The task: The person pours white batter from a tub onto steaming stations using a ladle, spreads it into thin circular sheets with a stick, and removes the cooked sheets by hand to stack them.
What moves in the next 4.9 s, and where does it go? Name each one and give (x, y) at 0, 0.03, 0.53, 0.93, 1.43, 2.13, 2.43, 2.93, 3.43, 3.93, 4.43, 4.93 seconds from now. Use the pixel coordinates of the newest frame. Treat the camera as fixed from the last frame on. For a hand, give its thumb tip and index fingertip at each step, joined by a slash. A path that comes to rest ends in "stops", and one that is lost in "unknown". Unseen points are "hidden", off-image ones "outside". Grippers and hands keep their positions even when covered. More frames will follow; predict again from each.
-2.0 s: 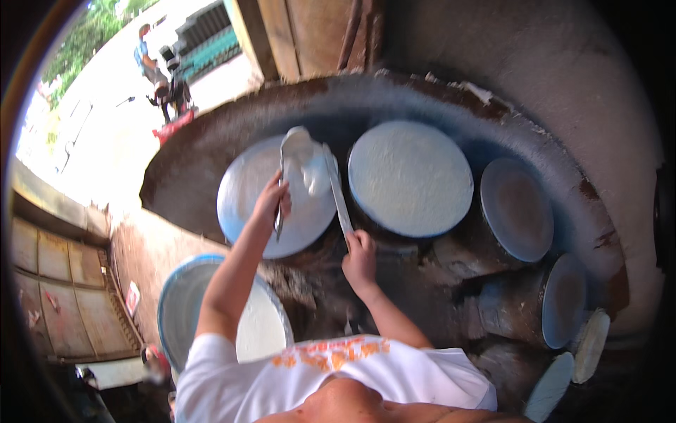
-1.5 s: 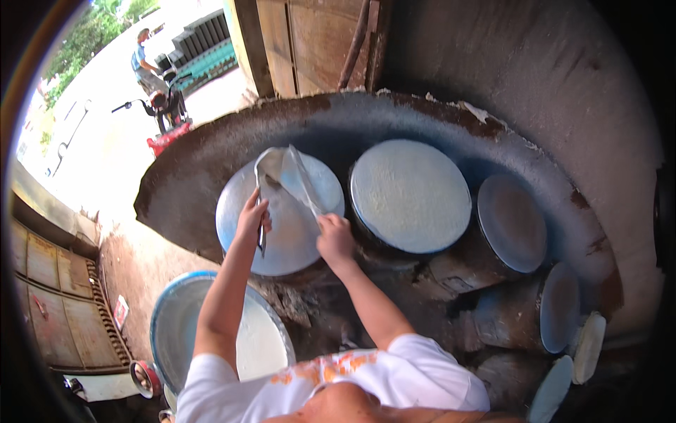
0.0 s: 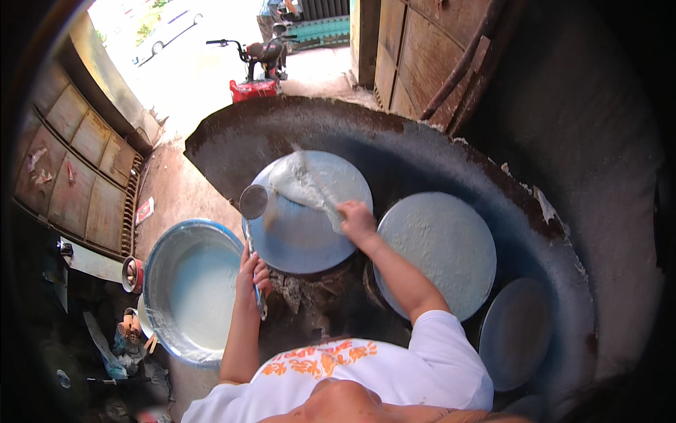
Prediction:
metal ladle: (249, 241) (247, 239) (231, 235) (221, 232) (221, 256) (213, 250) (177, 260) (176, 264) (228, 258) (262, 240) (279, 279) (287, 302)
flat wooden spreading stick: (322, 194) (313, 188) (296, 186) (284, 189) (310, 219) (319, 225) (256, 250) (275, 259) (334, 260) (339, 258) (307, 275) (322, 268)
left hand: (253, 255)/(249, 239) (251, 255)/(248, 239) (231, 248)/(232, 233) (228, 251)/(222, 235) (232, 274)/(220, 256) (215, 281)/(215, 257) (175, 274)/(175, 264) (176, 288)/(179, 264) (225, 281)/(229, 256) (259, 243)/(248, 257) (286, 277)/(281, 288) (267, 287)/(244, 317)
right hand: (348, 219)/(340, 210) (339, 218)/(331, 208) (336, 208)/(327, 201) (326, 208)/(318, 201) (363, 232)/(349, 226) (338, 287)/(339, 273) (252, 265)/(257, 262) (277, 284)/(283, 275) (334, 281)/(341, 270) (353, 287)/(354, 277) (313, 302)/(315, 292) (326, 285)/(327, 279)

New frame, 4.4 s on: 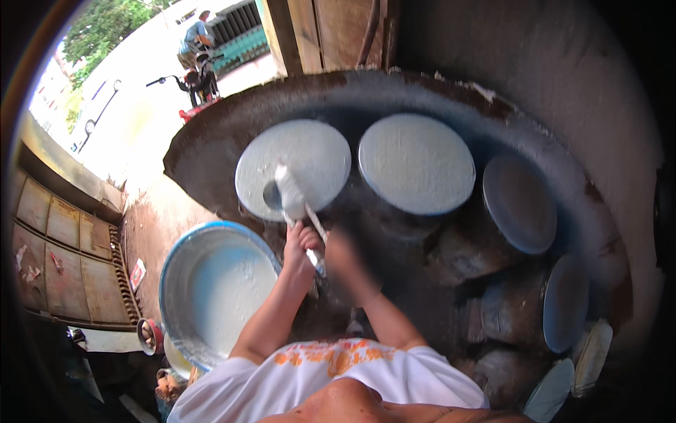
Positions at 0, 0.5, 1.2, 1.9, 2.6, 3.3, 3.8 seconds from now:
metal ladle: (290, 222) (317, 121) (537, 223) (538, 194) (513, 171) (494, 176) (515, 188)
flat wooden spreading stick: (313, 217) (323, 206) (526, 262) (549, 238) (537, 220) (532, 190) (523, 186)
left hand: (296, 219)/(295, 229) (298, 117)/(286, 150) (532, 218)/(538, 220) (537, 200)/(540, 195) (512, 177)/(512, 171) (495, 183)/(491, 173) (508, 195)/(510, 206)
right hand: (328, 239)/(327, 231) (333, 220)/(332, 215) (509, 276)/(516, 270) (519, 259)/(531, 253) (512, 246)/(522, 237) (527, 224)/(527, 213) (528, 217)/(524, 209)

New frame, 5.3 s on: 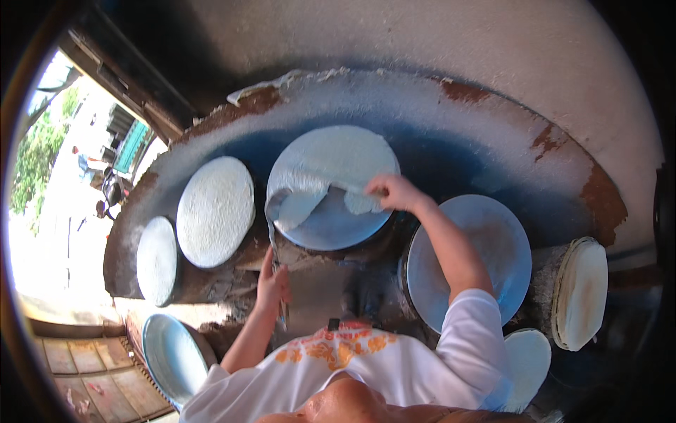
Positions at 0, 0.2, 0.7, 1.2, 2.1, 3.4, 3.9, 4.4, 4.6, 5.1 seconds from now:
metal ladle: (272, 243) (290, 252) (217, 229) (193, 245) (294, 218) (299, 225) (444, 277) (486, 298) (501, 283) (479, 234)
flat wooden spreading stick: (340, 184) (371, 205) (276, 224) (331, 238) (382, 211) (380, 215) (400, 341) (472, 324) (501, 312) (506, 314)
left hand: (286, 268)/(274, 249) (300, 275)/(290, 255) (213, 240)/(213, 241) (191, 269)/(197, 241) (292, 247)/(299, 214) (288, 219)/(276, 235) (433, 263)/(411, 274) (482, 298)/(481, 299) (496, 292)/(504, 281) (468, 250)/(483, 231)
right hand: (384, 204)/(369, 191) (411, 227)/(397, 214) (275, 239)/(280, 231) (319, 248)/(329, 240) (391, 248)/(396, 236) (375, 242)/(382, 230) (396, 363)/(412, 350) (438, 336)/(455, 335) (455, 328)/(474, 325) (458, 343)/(472, 337)

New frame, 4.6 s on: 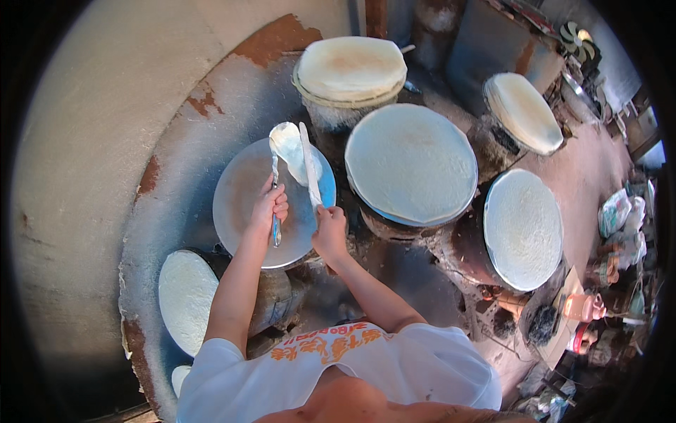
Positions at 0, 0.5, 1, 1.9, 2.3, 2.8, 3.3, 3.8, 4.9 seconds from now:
metal ladle: (275, 180) (233, 199) (229, 202) (227, 246) (240, 269) (274, 270) (273, 293) (260, 282) (209, 339)
flat wooden spreading stick: (312, 178) (310, 173) (272, 178) (278, 158) (254, 210) (247, 185) (272, 213) (281, 187) (304, 260)
left hand: (280, 187)/(278, 175) (242, 212)/(233, 193) (237, 220)/(227, 200) (252, 259)/(230, 248) (273, 289)/(250, 279) (303, 303)/(280, 288) (307, 322)/(285, 309) (293, 299)/(267, 291) (235, 359)/(210, 335)
right hand: (320, 228)/(320, 207) (333, 227)/(329, 211) (307, 216)/(297, 206) (321, 168)/(304, 164) (303, 202)/(287, 203) (290, 178)/(278, 181) (315, 184)/(302, 188) (327, 182)/(314, 184) (309, 273)/(305, 268)

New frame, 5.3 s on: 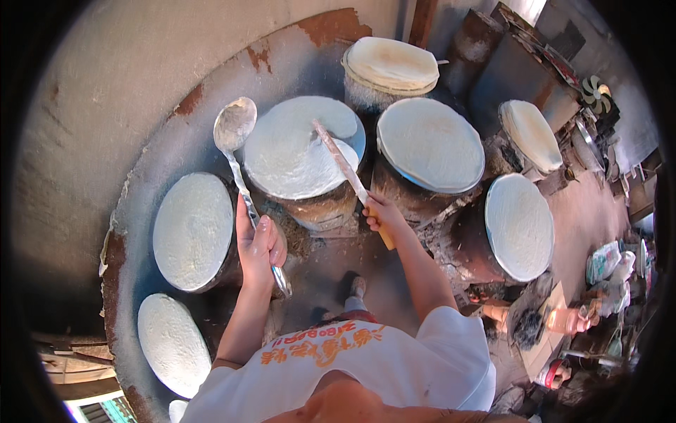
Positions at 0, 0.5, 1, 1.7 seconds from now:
metal ladle: (243, 190) (298, 150) (321, 137) (299, 140)
flat wooden spreading stick: (352, 180) (354, 147) (332, 144) (367, 161)
left hand: (265, 219)/(244, 193) (314, 174)/(293, 154) (331, 143)/(319, 133) (302, 139)/(298, 141)
right hand: (369, 198)/(363, 191) (376, 176)/(373, 168) (348, 165)/(347, 159) (386, 199)/(385, 185)

